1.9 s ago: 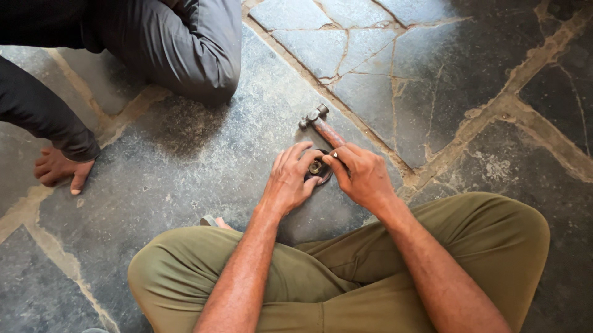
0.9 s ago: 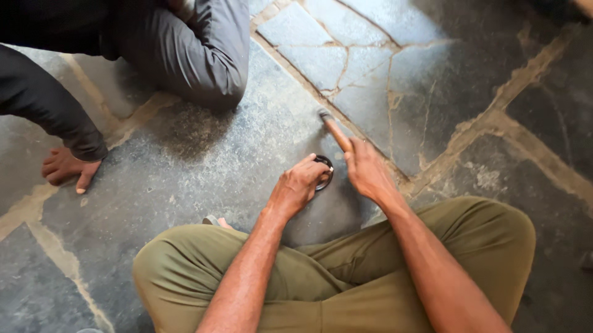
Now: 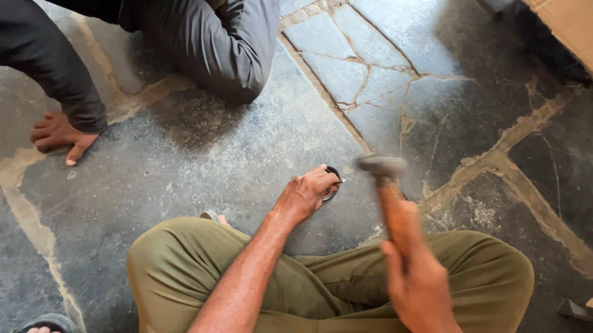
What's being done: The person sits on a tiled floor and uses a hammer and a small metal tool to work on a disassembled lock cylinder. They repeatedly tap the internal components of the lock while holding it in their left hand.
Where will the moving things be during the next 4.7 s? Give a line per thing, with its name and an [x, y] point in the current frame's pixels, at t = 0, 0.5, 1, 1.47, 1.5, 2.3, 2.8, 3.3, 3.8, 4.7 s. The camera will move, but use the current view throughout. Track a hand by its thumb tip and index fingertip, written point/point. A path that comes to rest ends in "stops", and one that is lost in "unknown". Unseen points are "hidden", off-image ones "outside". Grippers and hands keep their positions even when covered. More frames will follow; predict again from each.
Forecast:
ball-peen hammer with wooden handle: [397, 225] [412, 216] [407, 223] [400, 227] [399, 228] [378, 225] [404, 224] [401, 224] [386, 221] [379, 220]
left hand: [330, 187]/[334, 182] [331, 184]/[330, 180] [336, 186]/[333, 180] [334, 187]/[336, 182] [335, 188]/[336, 182] [340, 192]/[339, 188] [332, 186]/[335, 181] [332, 187]/[336, 183] [333, 188]/[336, 184] [340, 190]/[340, 183]
right hand: [381, 244]/[404, 201] [403, 240]/[431, 198] [398, 247]/[424, 204] [393, 251]/[416, 209] [393, 252]/[415, 210] [375, 248]/[398, 209] [395, 244]/[422, 208] [391, 247]/[419, 210] [381, 250]/[402, 210] [373, 242]/[395, 202]

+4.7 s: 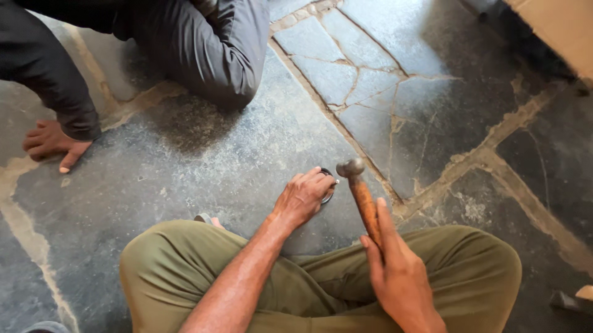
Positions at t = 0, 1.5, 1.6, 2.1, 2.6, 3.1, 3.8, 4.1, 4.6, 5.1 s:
ball-peen hammer with wooden handle: [370, 217] [370, 217] [370, 219] [374, 216] [366, 216] [396, 218] [365, 215] [413, 230] [390, 215] [387, 219]
right hand: [365, 240]/[385, 199] [367, 240]/[387, 198] [366, 238]/[384, 196] [370, 236]/[392, 193] [365, 238]/[381, 196] [389, 239]/[415, 197] [363, 243]/[378, 200] [384, 241]/[418, 200] [381, 238]/[409, 197] [379, 241]/[404, 200]

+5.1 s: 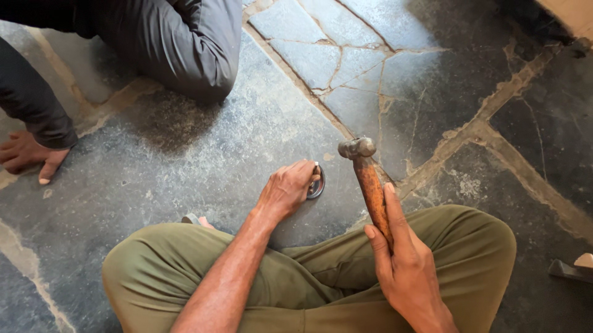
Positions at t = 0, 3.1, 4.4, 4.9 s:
ball-peen hammer with wooden handle: [376, 205] [421, 177] [369, 208] [383, 212]
thin metal punch: [314, 169] [358, 169] [331, 164] [320, 171]
left hand: [318, 176]/[311, 174] [343, 177]/[347, 173] [325, 174]/[327, 166] [319, 177]/[315, 174]
right hand: [370, 228]/[393, 184] [406, 190]/[428, 162] [378, 228]/[390, 191] [370, 232]/[396, 185]

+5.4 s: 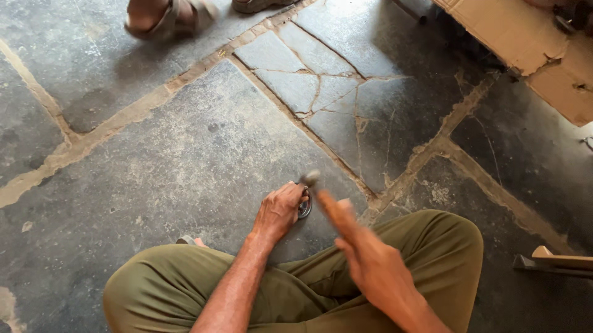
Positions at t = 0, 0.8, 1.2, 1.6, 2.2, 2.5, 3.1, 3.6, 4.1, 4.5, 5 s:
ball-peen hammer with wooden handle: [335, 215] [380, 217] [377, 217] [374, 217] [378, 219] [373, 224] [397, 234] [370, 218] [373, 222] stops
right hand: [343, 243]/[352, 198] [376, 241]/[395, 199] [373, 240]/[392, 198] [372, 240]/[390, 198] [374, 241]/[392, 199] [369, 246]/[387, 204] [374, 244]/[399, 201] [367, 238]/[382, 197] [370, 243]/[384, 200] stops

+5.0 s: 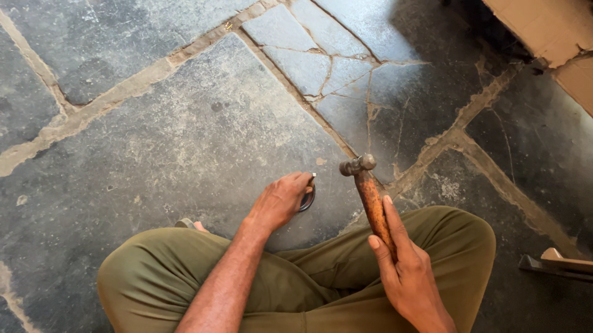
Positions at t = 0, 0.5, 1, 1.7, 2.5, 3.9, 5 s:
ball-peen hammer with wooden handle: [376, 216] [376, 228] [358, 224] [361, 163] [329, 162] [335, 170] [335, 170]
round black lock housing with brass centre: [299, 194] [299, 193] [300, 195] [289, 190] [289, 190] [289, 190] [273, 157]
thin metal punch: [310, 181] [318, 190] [315, 186] [298, 167] [289, 160] [318, 159] [294, 190]
left hand: [311, 187]/[306, 184] [315, 195]/[313, 192] [311, 192]/[310, 188] [300, 174]/[296, 172] [293, 170]/[290, 166] [246, 167]/[231, 170] [260, 164]/[268, 152]
right hand: [373, 239]/[390, 195] [368, 250]/[387, 208] [358, 247]/[375, 206] [358, 183]/[373, 151] [325, 175]/[336, 160] [325, 149]/[321, 153] [307, 218]/[304, 189]

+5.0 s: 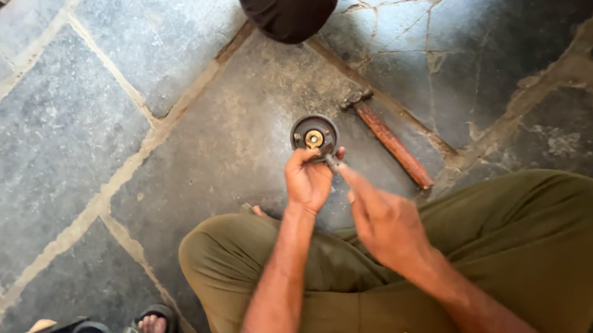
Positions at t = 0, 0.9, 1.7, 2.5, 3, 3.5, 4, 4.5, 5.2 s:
round black lock housing with brass centre: [314, 138] [321, 147] [319, 153] [296, 154] [285, 152] stops
thin metal punch: [337, 169] [340, 175] [333, 165] [306, 169] [309, 170] [306, 168] [315, 176] [301, 170] [310, 174]
left hand: [307, 145]/[315, 132] [292, 134]/[314, 116] [318, 140]/[322, 121] [285, 146]/[292, 129] [262, 142]/[286, 121] [268, 141]/[289, 120] [277, 142]/[287, 120] [278, 144]/[285, 124] [270, 143]/[287, 124]
right hand: [354, 197]/[347, 167] [353, 190]/[339, 165] [353, 189]/[341, 170] [323, 195]/[316, 169] [328, 196]/[316, 172] [325, 194]/[311, 171] [328, 188]/[316, 169] [317, 193]/[306, 170] [327, 195]/[318, 174]

